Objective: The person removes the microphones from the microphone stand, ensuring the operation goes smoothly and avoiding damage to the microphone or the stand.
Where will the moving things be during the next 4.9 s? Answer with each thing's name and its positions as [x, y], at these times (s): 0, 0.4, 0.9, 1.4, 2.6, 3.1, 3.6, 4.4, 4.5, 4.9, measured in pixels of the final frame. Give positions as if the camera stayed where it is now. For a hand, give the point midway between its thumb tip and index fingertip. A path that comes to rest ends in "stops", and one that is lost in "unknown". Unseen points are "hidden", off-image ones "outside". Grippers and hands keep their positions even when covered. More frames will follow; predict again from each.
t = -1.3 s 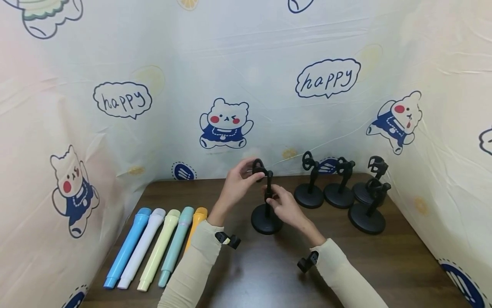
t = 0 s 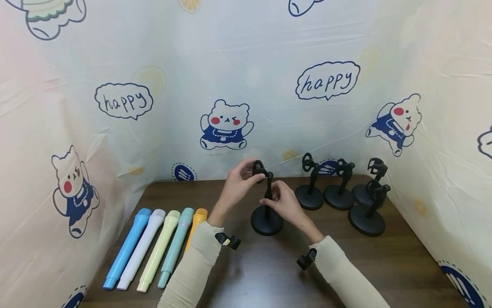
left hand: [254, 167] [254, 167] [254, 167] [253, 167] [254, 167] [253, 168] [254, 175] [253, 181] stops

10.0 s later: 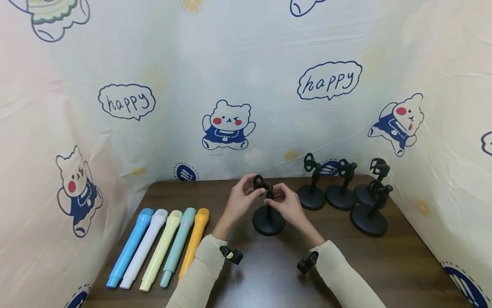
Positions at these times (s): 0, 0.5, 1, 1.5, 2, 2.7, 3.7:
black desktop microphone stand: [269, 209] [269, 209] [273, 212] [285, 210] [302, 212] [324, 212] hidden
left hand: [255, 182] [255, 183] [259, 186] [259, 188] [252, 193] [241, 190] unknown
right hand: [261, 196] [261, 197] [264, 199] [277, 195] [296, 196] [321, 198] unknown

